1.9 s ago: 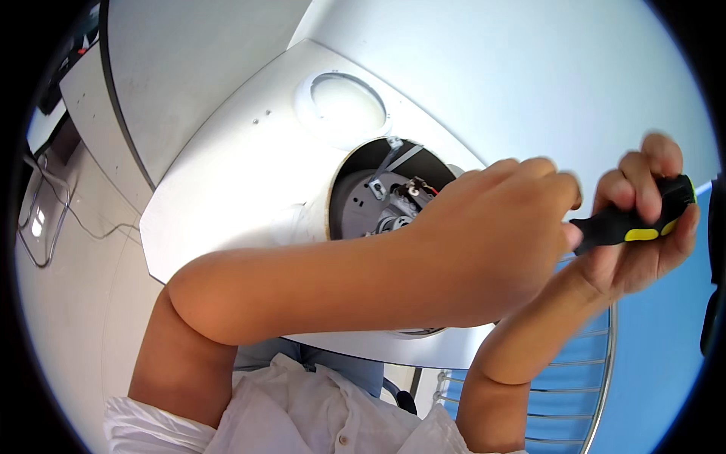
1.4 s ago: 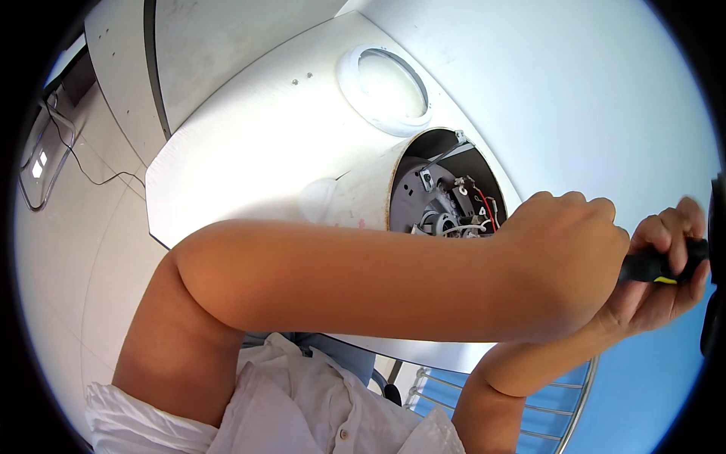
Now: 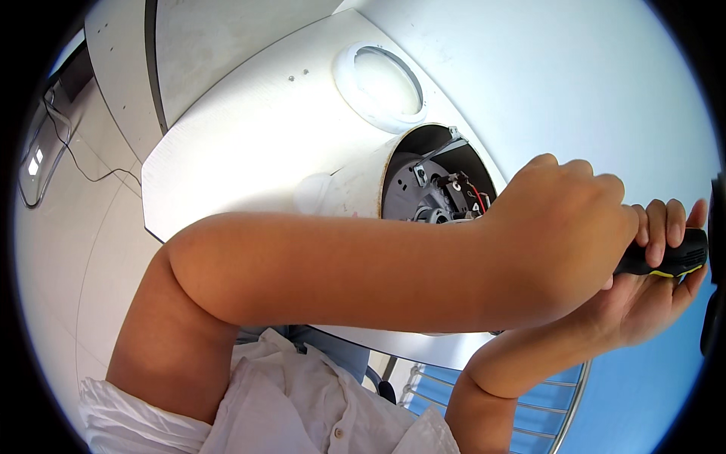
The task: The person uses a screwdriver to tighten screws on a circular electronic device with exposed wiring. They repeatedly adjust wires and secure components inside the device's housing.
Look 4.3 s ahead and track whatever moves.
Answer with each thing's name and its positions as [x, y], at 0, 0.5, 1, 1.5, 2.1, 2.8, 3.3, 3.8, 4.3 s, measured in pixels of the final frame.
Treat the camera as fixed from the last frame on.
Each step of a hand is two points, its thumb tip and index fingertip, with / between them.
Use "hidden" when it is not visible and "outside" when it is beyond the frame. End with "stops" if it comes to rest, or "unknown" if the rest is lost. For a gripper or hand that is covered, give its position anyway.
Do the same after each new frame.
black and yellow screwdriver: [647, 259] [632, 260] [636, 266] [627, 281] [662, 300] [642, 280] [626, 270] [643, 276] [643, 282]
round cooker housing with exposed wiring: [425, 202] [425, 202] [425, 202] [425, 202] [441, 242] [434, 236] stops
left hand: [596, 268]/[589, 251] [592, 279]/[578, 257] [589, 286]/[576, 261] [499, 270]/[519, 236] [448, 267]/[468, 262] [409, 325]/[416, 278] [411, 328]/[414, 280] [411, 326]/[414, 277] [407, 331]/[408, 278]
right hand: [700, 266]/[693, 210] [699, 294]/[708, 239] [700, 267]/[692, 230] [695, 311]/[698, 281] [691, 281]/[693, 234] [686, 249]/[678, 196] [659, 266]/[656, 224] [701, 239]/[680, 171] [702, 257]/[682, 183]

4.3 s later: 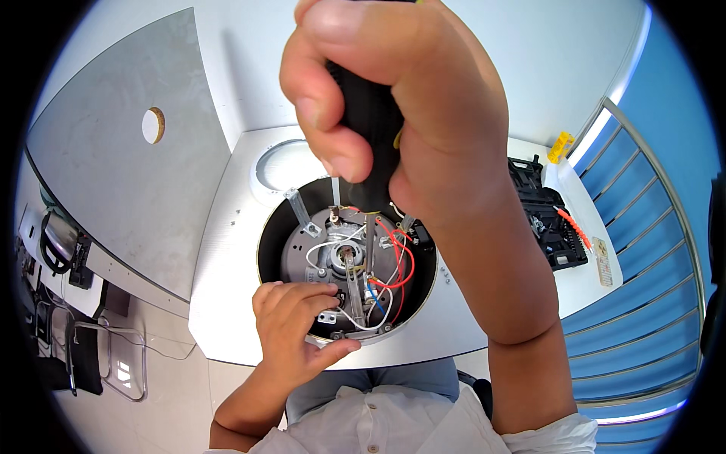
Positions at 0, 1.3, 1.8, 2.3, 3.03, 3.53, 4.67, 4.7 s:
black and yellow screwdriver: [372, 170] [521, 96] [552, 226] [565, 199] [576, 198] [575, 199] [558, 191] [557, 192]
round cooker housing with exposed wiring: [347, 260] [345, 261] [338, 252] [333, 252] [330, 249] [336, 254] [347, 268] [347, 268]
left hand: [363, 341]/[330, 304] [360, 337]/[329, 300] [309, 323]/[294, 293] [308, 315]/[254, 251] [270, 283]/[242, 207] [273, 289]/[251, 215] [228, 229]/[231, 225] [229, 228]/[231, 226]

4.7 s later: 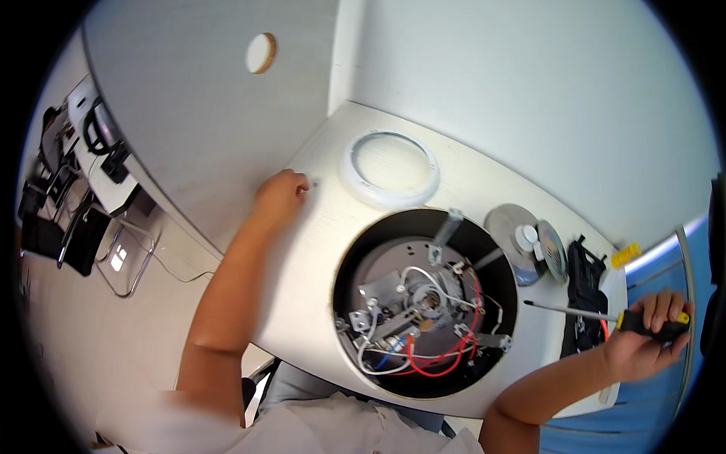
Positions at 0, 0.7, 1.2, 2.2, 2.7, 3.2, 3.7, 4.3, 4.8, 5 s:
black and yellow screwdriver: [626, 321] [635, 335] [630, 336] [642, 349] [643, 351] [644, 346] [643, 349] [639, 345] [634, 344] [623, 333]
small silver screw: hidden hidden [370, 158] [556, 305] [554, 300] [562, 301] [562, 287] [539, 261] [511, 277] [484, 297]
left hand: [297, 194]/[300, 192] [296, 183]/[290, 181] [352, 155]/[351, 153] [583, 315]/[557, 314] [587, 309]/[553, 314] [578, 306]/[558, 318] [572, 286]/[552, 297] [492, 364]/[489, 323] [417, 389]/[405, 394] [409, 397]/[400, 392]

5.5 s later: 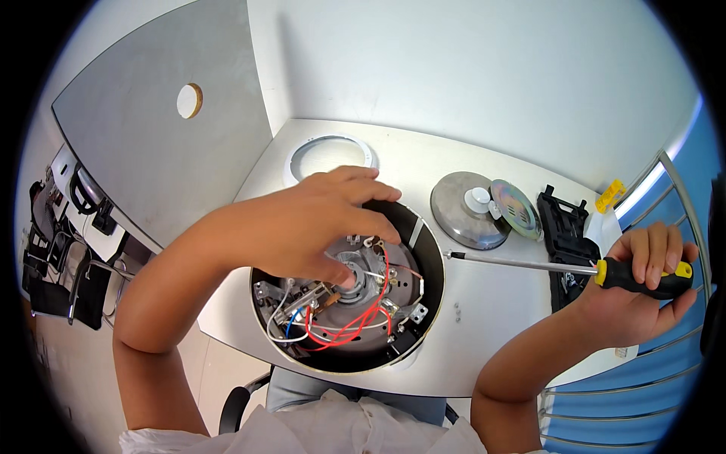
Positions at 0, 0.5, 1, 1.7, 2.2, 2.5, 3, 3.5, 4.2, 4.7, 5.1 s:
black and yellow screwdriver: [606, 272] [606, 269] [606, 278] [615, 288] [609, 282] [614, 274] [591, 266] [599, 290] [576, 296] [549, 269] [547, 287]
round cooker housing with exposed wiring: [347, 284] [348, 283] [344, 272] [349, 282] [365, 286] [351, 291] [347, 303] stops
small silver screw: [447, 254] [450, 248] [441, 271] [436, 304] [433, 297] [442, 291] [432, 269] [434, 262] [416, 263] [402, 264] [399, 265]
left hand: [343, 278]/[387, 243] [350, 280]/[390, 244] [274, 210]/[307, 179] [255, 232]/[285, 252] [260, 286]/[286, 294] [256, 314]/[273, 326] [276, 306]/[276, 256] [345, 178]/[370, 107] [320, 216]/[343, 187] [338, 257]/[367, 217] [337, 263]/[368, 223]
right hand: [690, 298]/[688, 251] [690, 291]/[684, 247] [691, 284]/[686, 245] [694, 279]/[689, 245] [693, 276]/[687, 239] [693, 268]/[685, 235] [689, 278]/[681, 231] [691, 320]/[690, 268] [687, 336]/[690, 275] [679, 279]/[661, 204] [679, 308]/[673, 242]

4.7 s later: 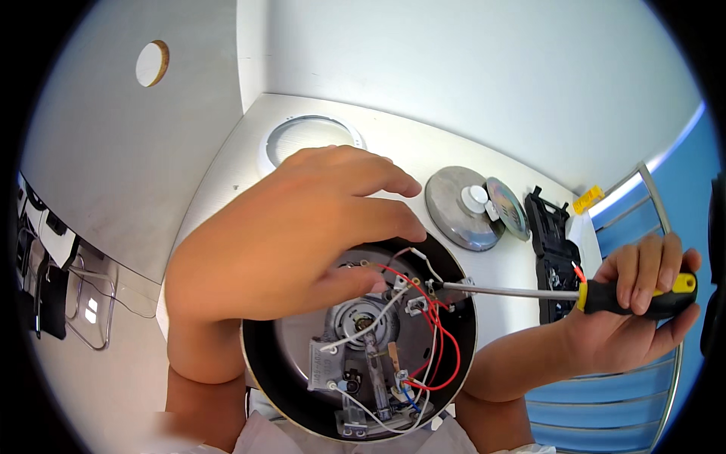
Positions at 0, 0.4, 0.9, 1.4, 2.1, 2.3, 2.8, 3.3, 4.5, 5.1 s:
black and yellow screwdriver: [589, 296] [594, 317] [617, 324] [624, 322] [624, 315] [619, 309] [622, 307] [623, 310] [623, 310] [610, 300]
small silver screw: [430, 284] [435, 290] [458, 282] [476, 281] [475, 283] [472, 281] [472, 277] [474, 279] [475, 277] [466, 286]
left hand: [361, 284]/[401, 233] [361, 292]/[402, 241] [353, 297]/[376, 235] [376, 302]/[420, 277] [373, 302]/[397, 291] [377, 303]/[399, 288] [385, 300]/[416, 279] [351, 331]/[325, 316] [340, 324]/[329, 298] [376, 277]/[396, 258]
right hand: [691, 316]/[690, 257] [693, 341]/[697, 294] unknown

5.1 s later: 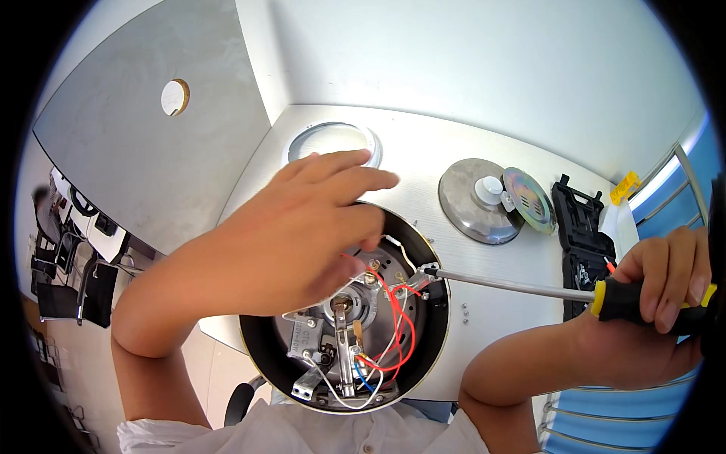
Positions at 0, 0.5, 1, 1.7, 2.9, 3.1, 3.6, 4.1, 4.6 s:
black and yellow screwdriver: [604, 299] [600, 308] [600, 305] [560, 296] [547, 276] [544, 279] [543, 282] [548, 282] [550, 274]
small silver screw: [421, 270] [417, 277] [416, 274] [399, 280] [387, 278] stops
left hand: [346, 260]/[359, 242] [329, 296]/[334, 282] [336, 289]/[356, 268] [370, 289]/[389, 265] [368, 285]/[393, 273] [368, 285]/[391, 274] [378, 283]/[390, 271] [366, 289]/[391, 271] [375, 282]/[385, 271]

